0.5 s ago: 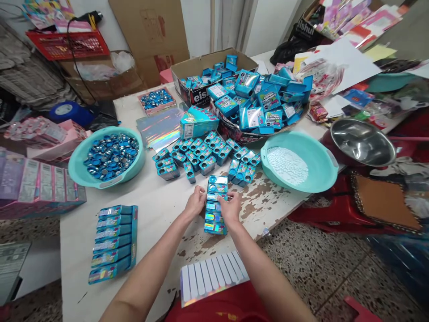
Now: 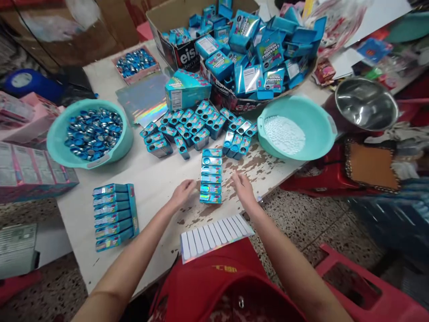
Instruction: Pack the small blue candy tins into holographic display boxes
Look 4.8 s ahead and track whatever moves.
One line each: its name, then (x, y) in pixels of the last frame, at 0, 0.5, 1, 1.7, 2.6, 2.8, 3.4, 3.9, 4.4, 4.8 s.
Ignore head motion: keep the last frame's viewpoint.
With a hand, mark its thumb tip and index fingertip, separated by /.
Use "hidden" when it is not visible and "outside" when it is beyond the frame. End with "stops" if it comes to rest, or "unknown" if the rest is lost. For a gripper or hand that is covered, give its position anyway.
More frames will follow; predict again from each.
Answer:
holographic sticker sheet: (217, 236) (225, 244) (311, 261) (332, 291) outside (364, 320) (337, 311) (309, 288) (256, 277) (240, 265)
left hand: (199, 182)/(201, 185) (218, 235)/(216, 243) (288, 303)/(295, 295) (299, 247)/(284, 236) (326, 278)/(310, 269) (320, 275)/(301, 256) (298, 304)/(270, 256) (267, 290)/(264, 282) (239, 267)/(235, 270) (214, 254)/(211, 254)
right hand: (232, 176)/(231, 180) (247, 218)/(246, 226) (347, 243)/(323, 250) (376, 295)/(353, 280) outside/(399, 316) outside/(389, 307) (396, 312)/(384, 273) (345, 285)/(332, 268) (266, 260)/(264, 263) (264, 243)/(262, 240)

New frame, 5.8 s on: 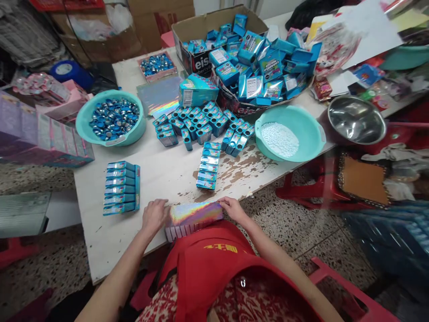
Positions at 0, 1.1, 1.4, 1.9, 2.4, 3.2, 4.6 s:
holographic sticker sheet: (194, 219) (191, 211) (193, 210) (208, 209) (228, 200) (267, 214) (236, 242)
left hand: (171, 205)/(172, 203) (209, 195)/(209, 200) (210, 197)/(211, 202) (215, 195)/(218, 200) (224, 177)/(224, 181) (246, 184)/(240, 186) (236, 242)/(233, 229)
right hand: (219, 203)/(216, 203) (216, 208)/(211, 198) (223, 200)/(222, 194) (221, 196)/(218, 202) (260, 202)/(257, 199) (312, 213)/(311, 209) (258, 238)/(255, 241)

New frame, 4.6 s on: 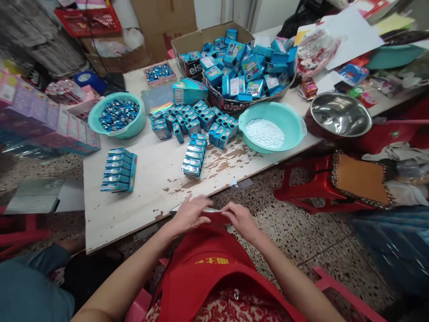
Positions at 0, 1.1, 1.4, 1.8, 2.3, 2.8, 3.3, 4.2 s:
holographic sticker sheet: (206, 216) (190, 193) stops
left hand: (207, 216)/(207, 207) (201, 183)/(200, 189) stops
right hand: (225, 211)/(223, 215) (207, 186)/(206, 179) (205, 192)/(202, 183) (204, 191)/(204, 182) (204, 189)/(203, 180) (204, 192)/(202, 183) stops

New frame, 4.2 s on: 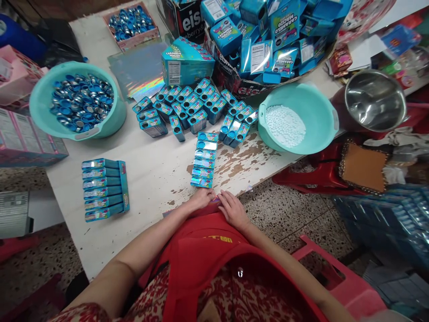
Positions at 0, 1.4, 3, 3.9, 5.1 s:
holographic sticker sheet: (203, 209) (199, 208) (246, 210) (257, 235) (253, 255)
left hand: (214, 194)/(213, 200) (201, 199)/(204, 200) (247, 197)/(245, 178) (231, 219)/(225, 223) (271, 251)/(267, 245)
right hand: (220, 206)/(217, 194) (213, 207)/(207, 200) (277, 206)/(273, 210) (283, 242)/(287, 228) (280, 255)/(280, 244)

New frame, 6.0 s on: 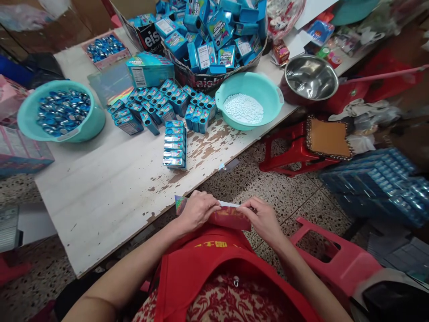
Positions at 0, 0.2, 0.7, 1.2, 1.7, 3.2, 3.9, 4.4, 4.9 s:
holographic sticker sheet: (214, 215) (214, 216) (209, 212) (205, 207) (201, 205) (194, 199) (188, 208) (169, 194) (173, 189)
left hand: (222, 207)/(219, 209) (222, 209)/(218, 213) (220, 206)/(218, 203) (210, 205)/(207, 211) (200, 203)/(198, 206) (179, 193)/(183, 189) (168, 205)/(167, 211) (142, 191)/(143, 199) (188, 177)/(188, 181)
right hand: (239, 205)/(241, 213) (240, 205)/(244, 213) (226, 207)/(223, 204) (220, 202)/(219, 203) (214, 198)/(215, 202) (193, 190)/(194, 196) (182, 203)/(184, 205) (186, 183)/(182, 176) (192, 173)/(193, 175)

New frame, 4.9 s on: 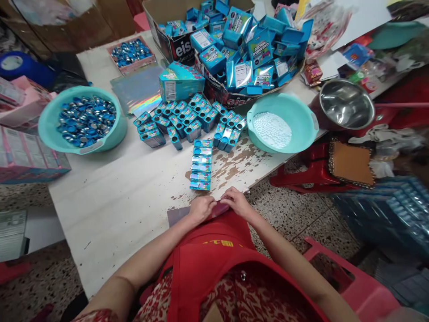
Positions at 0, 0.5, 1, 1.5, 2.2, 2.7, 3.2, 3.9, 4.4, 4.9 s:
holographic sticker sheet: (199, 214) (200, 208) (198, 209) (196, 206) stops
small holographic sticker strip: hidden hidden hidden (232, 192) (197, 150) (199, 151) (203, 151) stops
left hand: (216, 202)/(214, 204) (218, 194)/(217, 199) (217, 193)/(216, 199) (217, 197)/(220, 193) (194, 154)/(196, 152) (190, 149)/(191, 144) unknown
right hand: (221, 198)/(221, 200) (228, 193)/(224, 188) (225, 205)/(221, 199) (240, 191)/(243, 197) (205, 152)/(207, 155) (205, 150)/(209, 150) (216, 153)/(219, 152) (218, 198)/(213, 190) (217, 199)/(214, 190) (221, 201)/(220, 202)

